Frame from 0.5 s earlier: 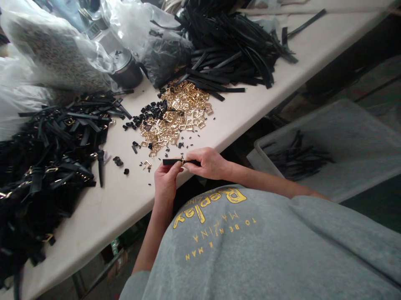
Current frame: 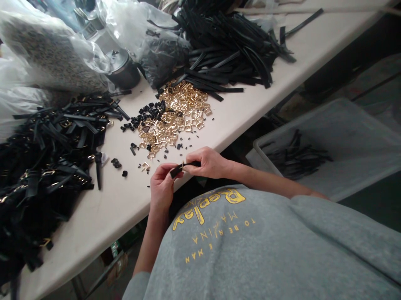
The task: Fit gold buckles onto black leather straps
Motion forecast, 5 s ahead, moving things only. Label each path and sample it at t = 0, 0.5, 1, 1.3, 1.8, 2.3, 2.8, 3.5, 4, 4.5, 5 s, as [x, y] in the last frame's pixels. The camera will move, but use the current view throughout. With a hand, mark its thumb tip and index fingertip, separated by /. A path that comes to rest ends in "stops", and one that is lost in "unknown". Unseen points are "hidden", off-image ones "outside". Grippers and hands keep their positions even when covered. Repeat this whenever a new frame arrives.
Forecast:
black leather strap with gold buckle: [184, 166] [180, 169] [168, 153] [168, 142] [163, 131] [165, 137] [166, 138] [166, 139] [166, 138] [167, 139] [164, 141]
small black keeper loop: hidden hidden hidden hidden hidden hidden hidden [148, 147] [149, 147] [147, 146] [159, 160]
left hand: [176, 170]/[174, 167] [177, 173]/[174, 169] [168, 163]/[166, 163] [174, 161]/[173, 161] [142, 156]/[142, 154] [133, 146]/[133, 147] [141, 152]/[140, 155] [146, 147]/[150, 145] [147, 148]/[151, 146] [146, 149]/[147, 146] [158, 162]/[155, 159]
right hand: [186, 167]/[196, 170] [182, 169]/[190, 170] [172, 167]/[175, 161] [168, 161]/[167, 162] [174, 149]/[175, 153] [175, 153]/[180, 156] [174, 153]/[180, 157] [175, 155]/[179, 157] [175, 155]/[179, 157] [175, 155]/[179, 157] [174, 158]/[177, 159]

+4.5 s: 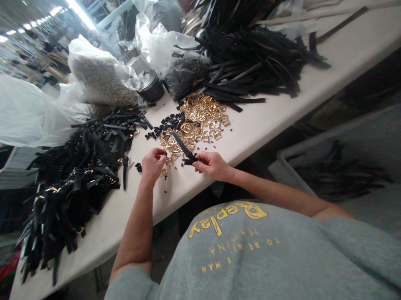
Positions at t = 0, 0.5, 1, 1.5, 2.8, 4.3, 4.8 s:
black leather strap with gold buckle: [185, 149] [183, 151] [180, 155] [179, 160] [180, 159] [180, 161] [182, 158]
small black keeper loop: [166, 154] [176, 169] [180, 172] [184, 171] [189, 170] [190, 172] [193, 170]
left hand: [166, 156]/[166, 154] [176, 170]/[173, 167] [181, 172]/[176, 170] [182, 170]/[178, 170] [188, 172]/[184, 169] [194, 174]/[189, 172] [196, 173]/[195, 171]
right hand: [192, 165]/[195, 166] [190, 168]/[194, 169] [188, 171]/[192, 172] [193, 172]/[199, 176] [193, 171]/[197, 174] [197, 172]/[196, 176] [197, 172]/[190, 172]

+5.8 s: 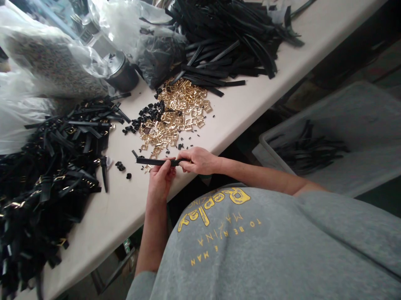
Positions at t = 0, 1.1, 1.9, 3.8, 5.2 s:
left hand: [169, 161]/[171, 160] [173, 160]/[178, 156] [85, 178]/[86, 178] unknown
right hand: [181, 164]/[179, 168] [179, 164]/[182, 168] [177, 166]/[176, 165] [212, 74]/[214, 77] [189, 168]/[189, 163]

